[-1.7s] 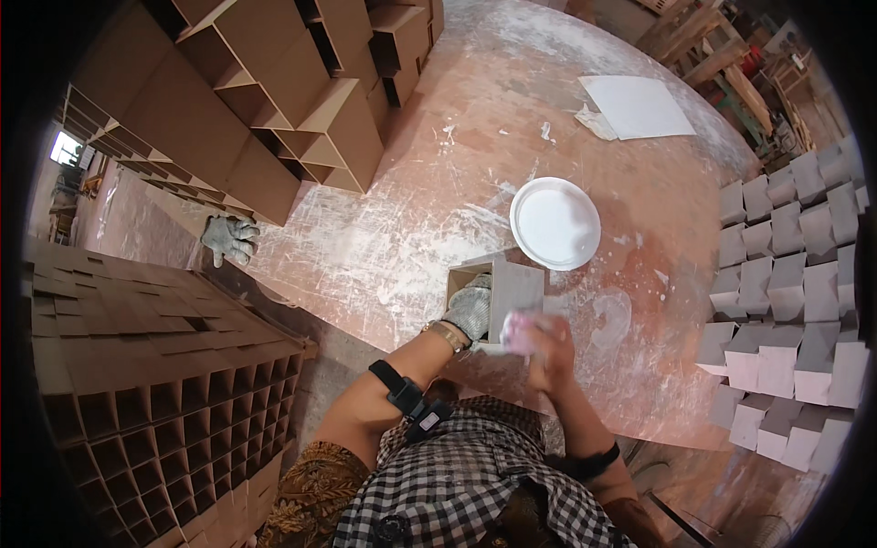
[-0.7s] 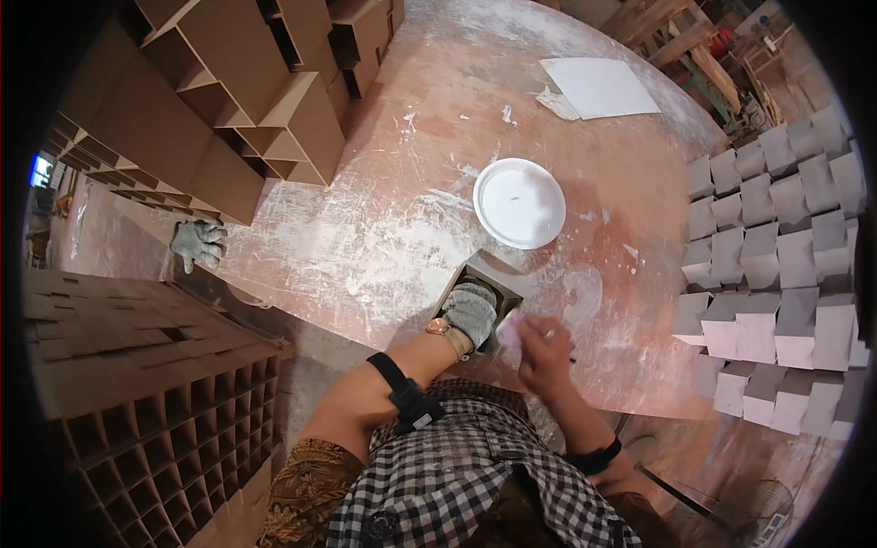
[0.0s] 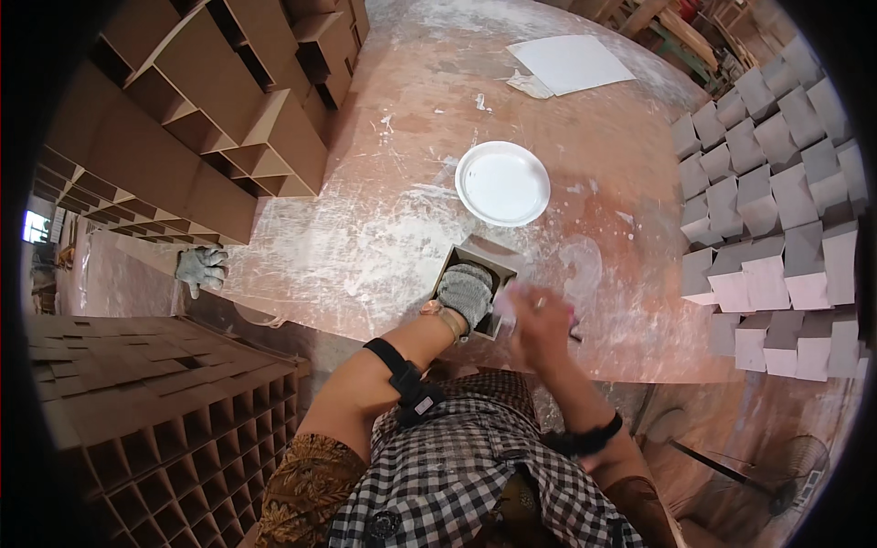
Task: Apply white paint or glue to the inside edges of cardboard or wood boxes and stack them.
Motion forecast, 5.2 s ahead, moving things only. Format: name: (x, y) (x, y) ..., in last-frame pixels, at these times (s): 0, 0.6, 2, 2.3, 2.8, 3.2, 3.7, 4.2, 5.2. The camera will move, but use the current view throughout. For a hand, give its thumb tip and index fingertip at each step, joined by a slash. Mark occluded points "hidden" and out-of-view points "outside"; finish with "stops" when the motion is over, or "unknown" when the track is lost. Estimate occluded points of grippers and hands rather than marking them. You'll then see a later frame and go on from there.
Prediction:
small open wooden box: (477, 284) (472, 284) (464, 286) (461, 289) (465, 287) (473, 282) (462, 282) (447, 269) (469, 275)
pink cloth: (508, 303) (538, 348) (491, 323) (491, 276) (491, 275) (482, 230) (540, 338) (533, 327) (518, 320)
left hand: (486, 299)/(477, 289) (482, 299)/(472, 285) (467, 298)/(466, 285) (471, 296)/(470, 280) (474, 293)/(473, 275) (480, 294)/(483, 278) (455, 288)/(468, 272) (448, 280)/(451, 260) (470, 284)/(469, 270)
right hand: (518, 321)/(510, 294) (537, 359)/(537, 338) (505, 314)/(484, 305) (508, 287)/(491, 272) (516, 290)/(496, 271) (495, 247)/(479, 229) (546, 341)/(545, 327) (552, 310)/(531, 303) (521, 313)/(519, 296)

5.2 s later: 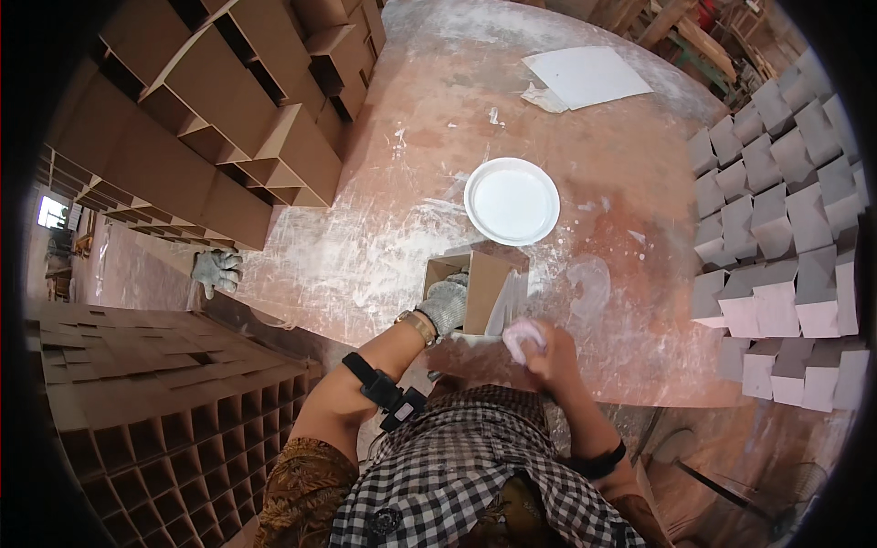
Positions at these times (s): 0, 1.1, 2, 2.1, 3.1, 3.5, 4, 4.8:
pink cloth: (522, 340) (519, 280) (496, 327) (493, 340) (492, 323) (486, 340) (480, 343) (512, 276)
left hand: (478, 301)/(478, 286) (484, 308)/(478, 291) (483, 302)/(481, 288) (485, 303)/(481, 289) (495, 303)/(491, 295) (493, 307)/(486, 298) (494, 306)/(490, 295) (485, 307)/(479, 294)
right hand: (525, 333)/(524, 315) (521, 280)/(521, 265) (500, 315)/(508, 295) (499, 321)/(506, 301) (507, 325)/(499, 301) (502, 335)/(490, 313) (497, 344)/(484, 317) (523, 293)/(520, 265)

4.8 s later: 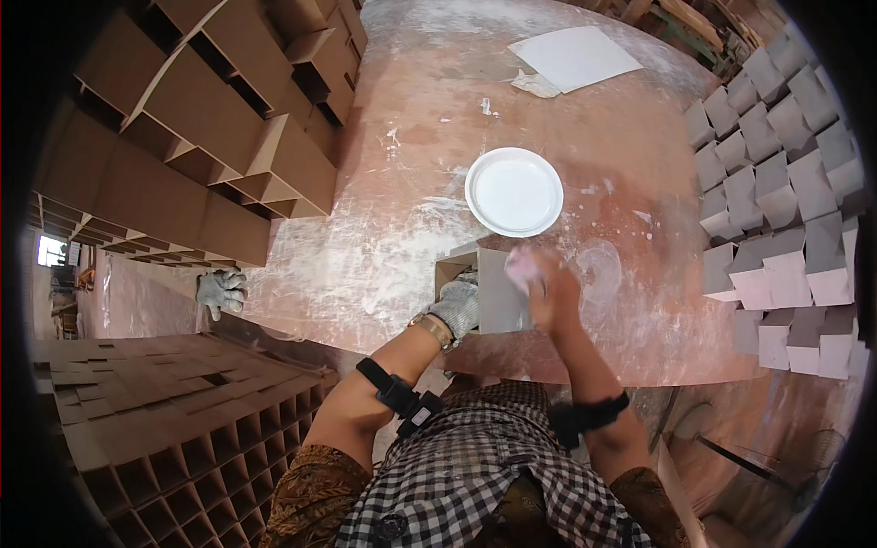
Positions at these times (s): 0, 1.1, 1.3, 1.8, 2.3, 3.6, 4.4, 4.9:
small open wooden box: (486, 290) (488, 290) (490, 289) (491, 290) (501, 308) (517, 301) (484, 287) (464, 298)
pink cloth: (522, 269) (526, 316) (521, 301) (509, 282) (554, 279) (560, 305) (592, 357) (553, 343)
left hand: (497, 301)/(490, 289) (494, 299)/(488, 286) (497, 300)/(493, 287) (506, 301)/(501, 290) (521, 324)/(514, 303) (519, 317)/(523, 302) (501, 303)/(492, 273) (452, 311)/(454, 284)
right hand: (535, 284)/(529, 257) (540, 317)/(531, 297) (533, 309)/(527, 291) (524, 293)/(518, 270) (557, 272)/(557, 253) (558, 311)/(562, 298) (614, 344)/(598, 330) (574, 325)/(548, 320)

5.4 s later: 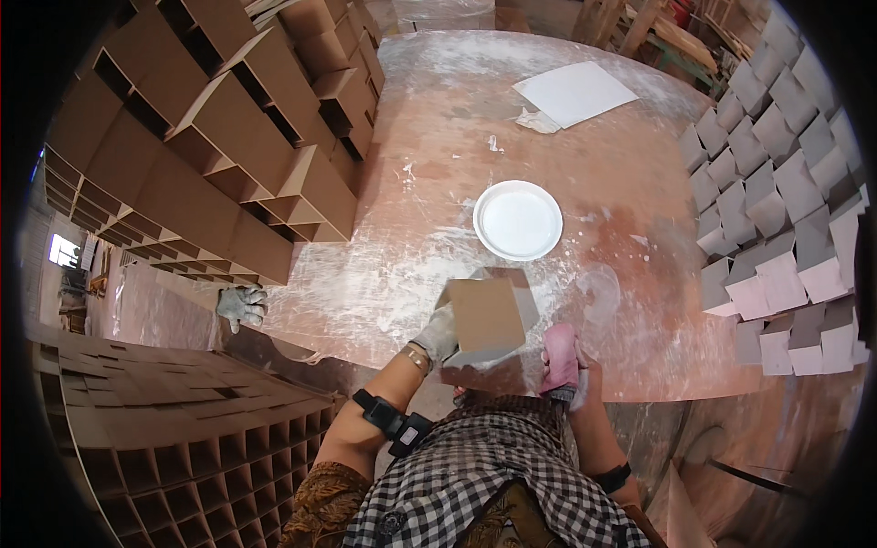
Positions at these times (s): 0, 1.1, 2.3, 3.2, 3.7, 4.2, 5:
small open wooden box: (482, 315) (530, 321) (523, 320) (528, 319) (497, 317) (496, 304) (505, 314)
pink cloth: (560, 358) (565, 302) (562, 348) (566, 302) (602, 371) (564, 342) (532, 237)
left hand: (477, 332)/(482, 313) (543, 345)/(527, 332) (532, 339)/(525, 330) (541, 338)/(531, 328) (501, 333)/(493, 313) (494, 336)/(491, 315) (500, 341)/(497, 321)
right hand: (580, 340)/(556, 340) (574, 323)/(569, 299) (570, 363)/(563, 340) (571, 319)/(574, 303) (613, 360)/(601, 349) (586, 332)/(558, 329) (536, 240)/(542, 232)

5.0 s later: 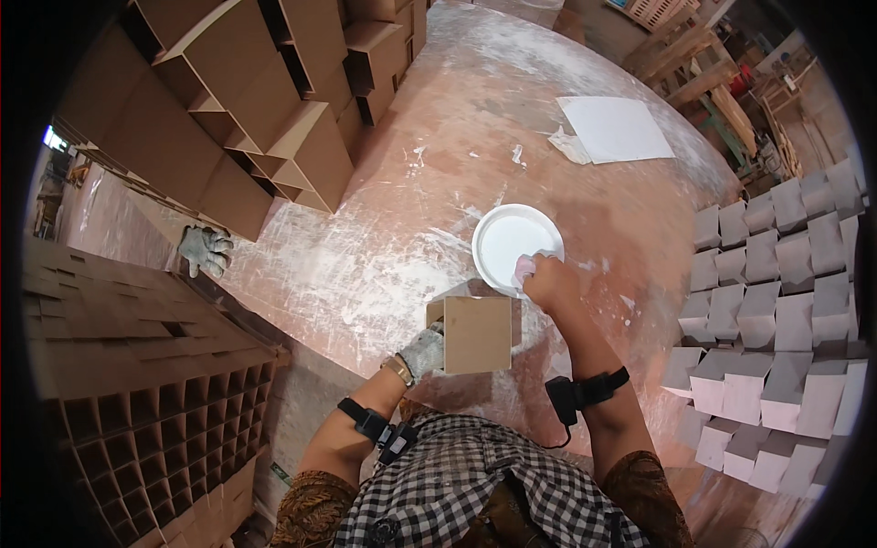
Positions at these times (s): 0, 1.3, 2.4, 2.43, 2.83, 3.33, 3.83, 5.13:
pink cloth: (526, 269) (504, 337) (499, 323) (502, 307) (488, 328) (491, 309) (485, 294) (517, 372)
left hand: (461, 359)/(463, 336) (470, 355)/(473, 333) (480, 356)/(485, 328) (482, 355)/(486, 329) (486, 338)/(491, 320) (497, 334)/(500, 312) (497, 323)/(501, 307) (481, 354)/(488, 326)
right hand: (530, 275)/(537, 266) (512, 353)/(515, 325) (506, 345)/(509, 317) (507, 327)/(511, 299) (500, 336)/(500, 308) (500, 322)/(499, 295) (494, 309)/(495, 281) (527, 374)/(527, 349)

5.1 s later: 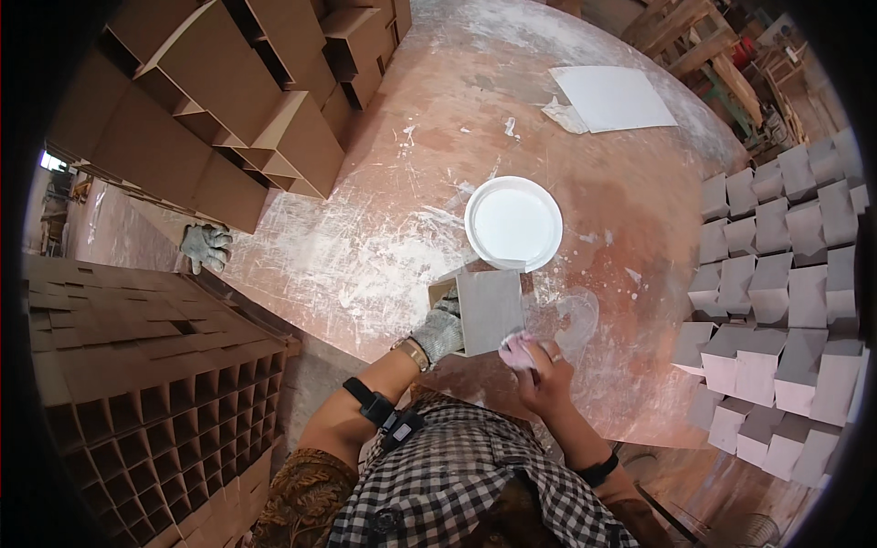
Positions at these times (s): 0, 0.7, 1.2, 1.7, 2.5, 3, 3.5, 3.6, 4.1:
small open wooden box: (482, 311) (481, 310) (482, 311) (484, 311) (487, 308) (486, 304) (487, 305) (487, 299) (431, 277)
pink cloth: (517, 351) (527, 309) (540, 343) (509, 267) (498, 347) (482, 325) (481, 392) (503, 390) (547, 357)
left hand: (483, 333)/(489, 303) (484, 332)/(490, 305) (481, 331)/(490, 304) (493, 325)/(490, 290) (495, 318)/(497, 291) (494, 312)/(494, 293) (490, 323)/(493, 295) (481, 327)/(486, 302) (435, 297)/(442, 270)
right hand: (528, 352)/(526, 326) (537, 320)/(537, 296) (547, 357)/(544, 336) (530, 281)/(512, 262) (517, 341)/(501, 328) (503, 325)/(487, 311) (499, 398)/(485, 389) (512, 400)/(506, 386) (568, 354)/(566, 332)

